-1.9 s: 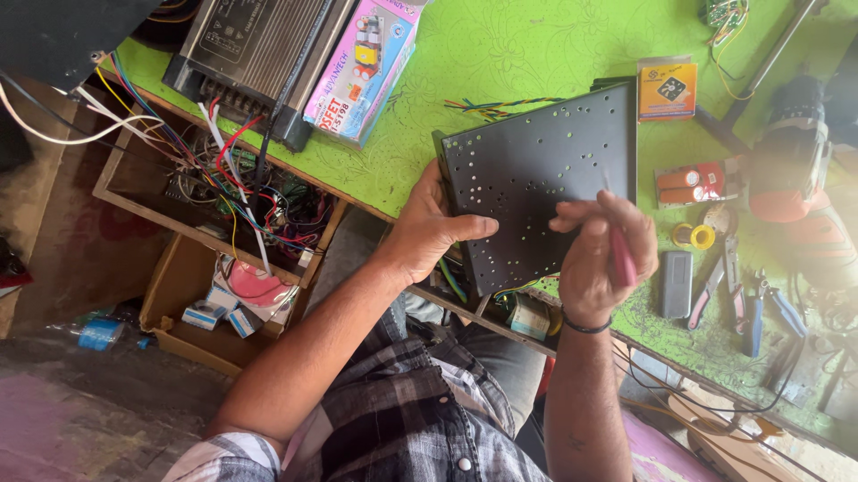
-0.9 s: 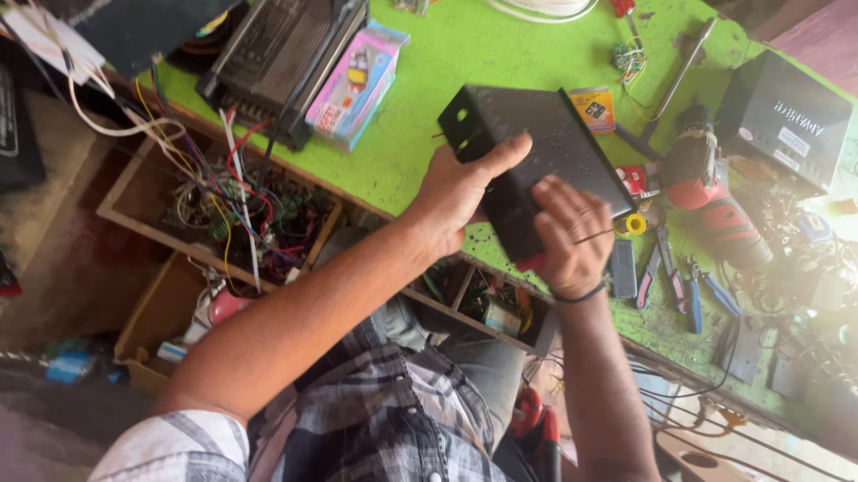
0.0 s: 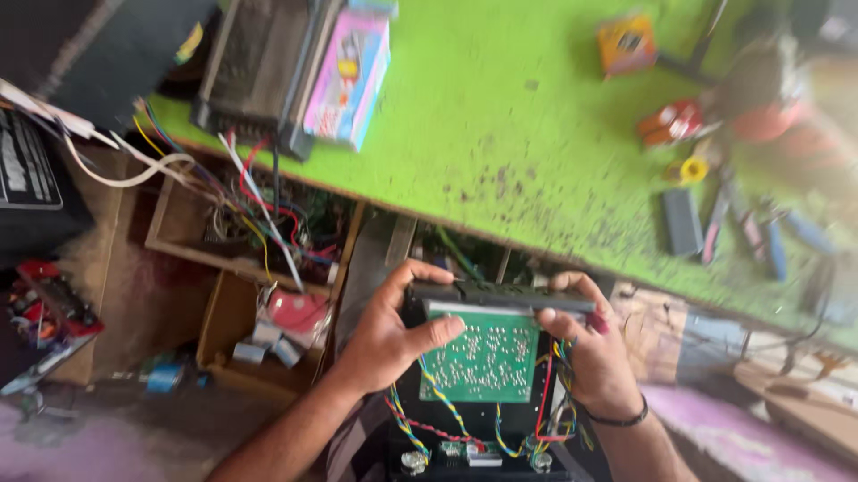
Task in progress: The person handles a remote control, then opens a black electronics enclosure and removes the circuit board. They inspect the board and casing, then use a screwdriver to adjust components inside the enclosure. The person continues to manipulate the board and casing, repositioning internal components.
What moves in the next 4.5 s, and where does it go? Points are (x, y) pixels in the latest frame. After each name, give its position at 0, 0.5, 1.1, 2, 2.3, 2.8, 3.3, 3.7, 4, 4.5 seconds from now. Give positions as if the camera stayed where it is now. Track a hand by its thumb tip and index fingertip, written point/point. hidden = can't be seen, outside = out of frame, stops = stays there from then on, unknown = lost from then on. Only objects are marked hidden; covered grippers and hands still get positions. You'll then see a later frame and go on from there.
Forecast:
black electronics enclosure with green circuit board: (485, 375) (481, 402) (490, 405) (491, 406) (490, 409) (489, 408) (488, 408) stops
red-handled screwdriver: (598, 321) (680, 397) (626, 394) (614, 396) (613, 395) (614, 394) (613, 393) (612, 394) (608, 389) (606, 389)
left hand: (462, 323)/(451, 281) (445, 353)/(435, 315) (453, 360)/(443, 323) (451, 368)/(442, 326) (452, 365)/(442, 324) (451, 365)/(440, 322) (450, 365)/(439, 323) (450, 363)/(440, 323) (449, 363)/(438, 323) (445, 358)/(435, 321)
right hand: (547, 313)/(557, 288) (652, 375)/(648, 344) (580, 390)/(618, 360) (582, 391)/(610, 354) (583, 389)/(612, 353) (581, 390)/(606, 351) (580, 385)/(606, 353) (577, 388)/(603, 355) (572, 390)/(606, 350) (568, 384)/(598, 352)

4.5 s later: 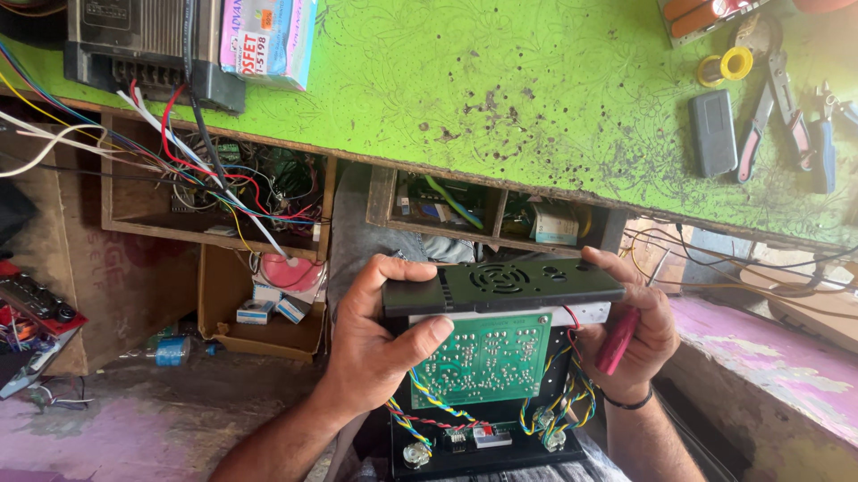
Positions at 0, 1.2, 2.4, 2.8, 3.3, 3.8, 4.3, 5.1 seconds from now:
black electronics enclosure with green circuit board: (491, 364) (482, 361) (463, 357) (463, 358) (465, 357) (470, 360) (475, 357) (465, 350)
red-handled screwdriver: (622, 332) (605, 312) (590, 318) (595, 322) (599, 322) (585, 308) (593, 310) (574, 298)
left hand: (445, 322)/(430, 282) (435, 316)/(420, 276) (404, 303)/(390, 268) (405, 305)/(391, 268) (408, 305)/(394, 268) (415, 309)/(401, 272) (427, 312)/(412, 273) (423, 305)/(405, 265)
right hand: (581, 331)/(612, 292) (539, 322)/(553, 253) (553, 296)/(559, 275) (560, 293)/(564, 277) (558, 298)/(568, 280) (540, 339)/(554, 246) (523, 325)/(546, 245) (508, 308)/(526, 247)

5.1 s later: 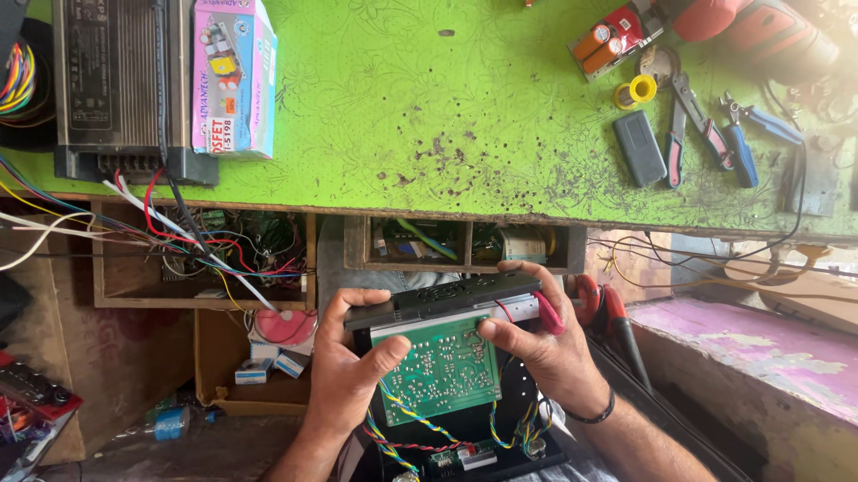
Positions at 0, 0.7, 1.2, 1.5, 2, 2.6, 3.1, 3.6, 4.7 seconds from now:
black electronics enclosure with green circuit board: (453, 378) (441, 382) (438, 383) (443, 382) (444, 382) (432, 379) (422, 362) (431, 361) (437, 365)
red-handled screwdriver: (548, 312) (618, 323) (580, 438) (573, 370) (651, 343) (550, 231) (546, 48) stops
small circuit board with red transformer and orange capacitors: (615, 39) (615, 39) (615, 39) (615, 39) (615, 39) (615, 39) (606, 43) outside (589, 348)
left hand: (407, 338)/(387, 302) (388, 344)/(361, 307) (387, 341)/(361, 305) (394, 343)/(368, 307) (395, 342)/(370, 308) (380, 341)/(357, 306) (362, 336)/(335, 304) (373, 329)/(345, 294) (382, 339)/(350, 304)
right hand: (487, 330)/(499, 270) (582, 297)/(591, 300) (535, 438)/(553, 398) (565, 366)/(581, 359) (568, 336)/(601, 324) (534, 197)/(543, 193) (600, 24)/outside (669, 8)/outside (741, 371)/(626, 310)

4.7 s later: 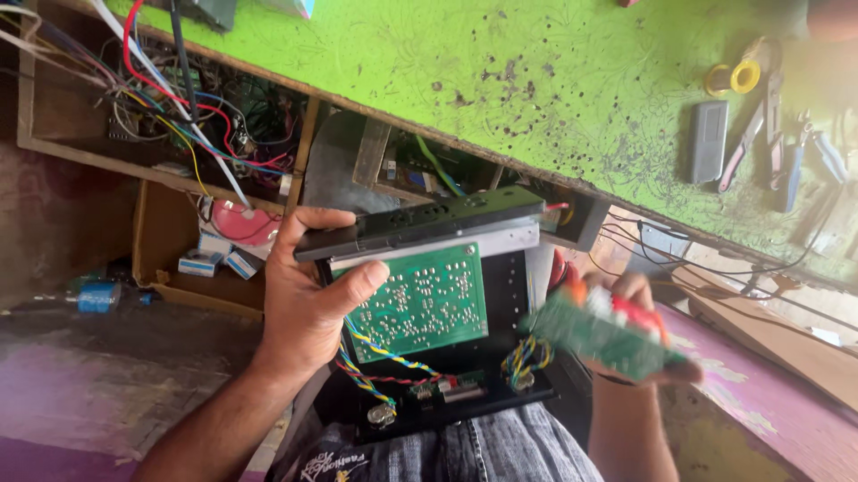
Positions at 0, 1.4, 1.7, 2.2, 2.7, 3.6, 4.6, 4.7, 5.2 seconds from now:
black electronics enclosure with green circuit board: (432, 311) (440, 316) (442, 316) (444, 323) (449, 323) (472, 321) (464, 325) stops
small circuit board with red transformer and orange capacitors: (603, 332) (517, 324) (507, 334) (512, 339) (514, 340) (513, 348) (507, 354) (509, 354) (584, 314)
left hand: (381, 272)/(351, 226) (388, 242)/(380, 216) (384, 244)/(379, 219) (383, 260)/(370, 225) (396, 261)/(377, 224) (427, 258)/(408, 221) (404, 254)/(397, 226) (400, 252)/(393, 224) (398, 249)/(388, 221)
right hand: (705, 376)/(619, 297) (518, 393)/(518, 346) (534, 371)/(532, 328) (580, 412)/(542, 375) (533, 404)/(540, 378) (543, 373)/(541, 319) (559, 346)/(522, 308) (569, 355)/(534, 314) (594, 341)/(618, 319)

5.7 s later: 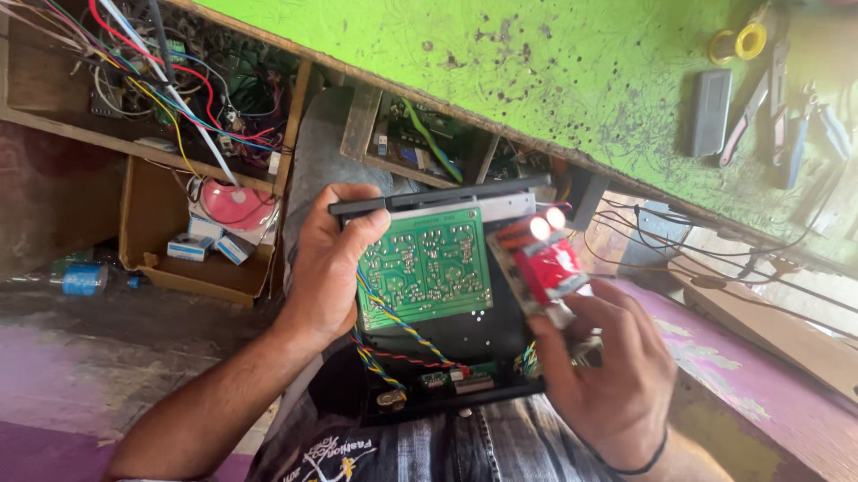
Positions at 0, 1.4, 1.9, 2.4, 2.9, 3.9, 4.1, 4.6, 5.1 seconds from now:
black electronics enclosure with green circuit board: (445, 295) (454, 307) (451, 309) (436, 312) (404, 310) (390, 306) (388, 304) (389, 305) (405, 303)
small circuit board with red transformer and orange capacitors: (547, 270) (521, 298) (519, 303) (507, 319) (472, 313) (471, 308) (470, 303) (471, 303) (481, 303)
left hand: (378, 219)/(373, 197) (389, 239)/(378, 206) (385, 248)/(374, 210) (368, 270)/(360, 224) (323, 262)/(321, 217) (309, 258)/(308, 214) (308, 256)/(306, 213) (306, 255)/(303, 207) (322, 252)/(316, 207)
right hand: (531, 326)/(565, 300) (505, 345)/(537, 274) (502, 349)/(538, 280) (495, 369)/(540, 302) (466, 362)/(503, 308) (466, 353)/(504, 313) (467, 352)/(505, 318) (468, 353)/(509, 323) (477, 350)/(514, 318)

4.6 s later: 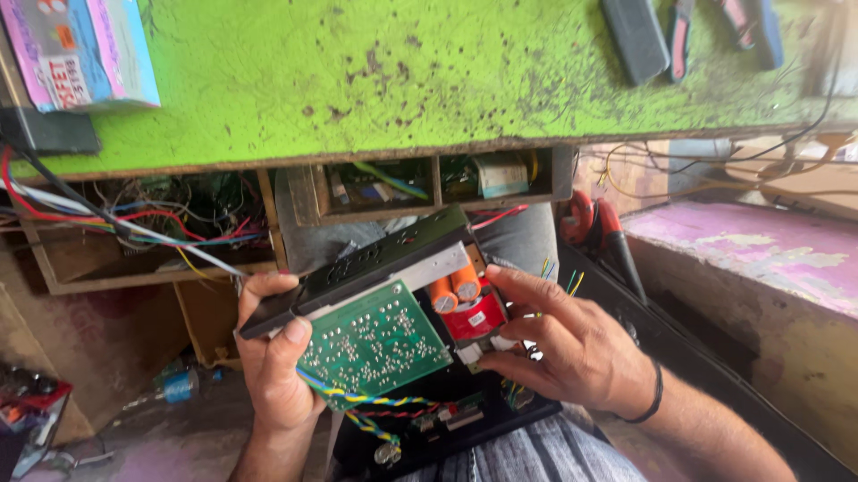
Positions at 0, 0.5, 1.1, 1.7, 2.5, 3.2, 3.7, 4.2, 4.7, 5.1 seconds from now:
black electronics enclosure with green circuit board: (397, 343) (408, 337) (418, 341) (446, 342) (454, 332) (456, 331) (453, 332) (448, 330) (442, 335) (421, 331)
small circuit board with red transformer and orange capacitors: (472, 316) (482, 312) (492, 319) (519, 324) (520, 314) (518, 312) (516, 312) (512, 310) (508, 310) (487, 296)
left hand: (300, 327)/(287, 282) (310, 321)/(296, 279) (328, 324)/(311, 282) (376, 317)/(357, 281) (386, 304)/(366, 272) (385, 310)/(367, 270) (385, 308)/(365, 270) (392, 312)/(360, 269) (383, 313)/(352, 270) (354, 305)/(327, 265)
right hand: (487, 364)/(513, 325) (495, 359)/(517, 318) (520, 361)/(541, 295) (540, 258)/(547, 241) (538, 249)/(547, 224) (538, 252)/(550, 223) (538, 247)/(543, 223) (540, 237)/(539, 222) (546, 232)/(548, 219) (526, 302)/(519, 243)

